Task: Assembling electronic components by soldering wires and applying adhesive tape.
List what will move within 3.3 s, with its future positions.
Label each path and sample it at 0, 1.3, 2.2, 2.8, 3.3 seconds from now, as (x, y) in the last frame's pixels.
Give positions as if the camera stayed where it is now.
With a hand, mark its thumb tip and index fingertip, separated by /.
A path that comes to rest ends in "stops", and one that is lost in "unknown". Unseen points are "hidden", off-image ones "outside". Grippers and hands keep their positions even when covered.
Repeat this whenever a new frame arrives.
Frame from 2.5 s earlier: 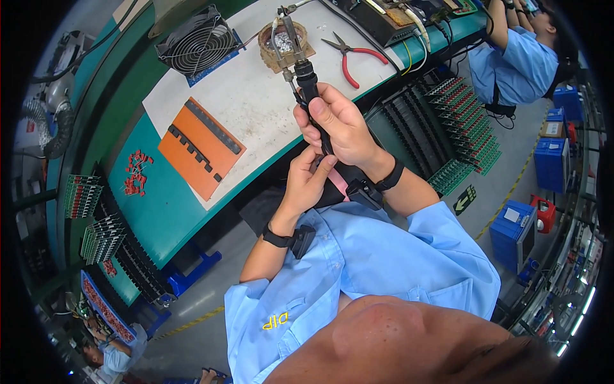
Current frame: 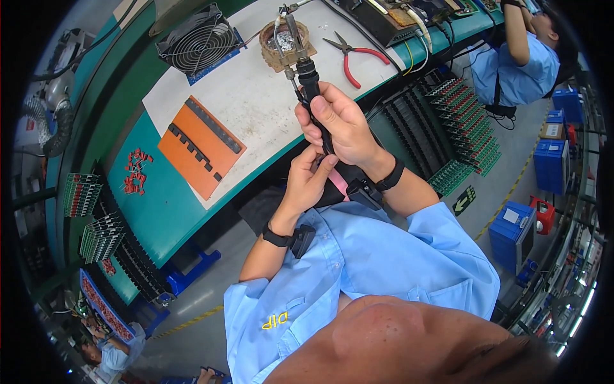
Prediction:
black-handled soldering iron with solder feeder: (308, 76) (308, 76) (317, 79) (309, 68) (296, 35)
left hand: (334, 157)/(336, 154) (335, 157)/(337, 154) (333, 164)/(329, 149) (319, 168)/(316, 148) (302, 197)/(303, 183)
right hand: (317, 99)/(299, 94) (319, 98)/(300, 94) (329, 93)/(304, 94) (327, 87)/(309, 75) (302, 39)/(307, 29)

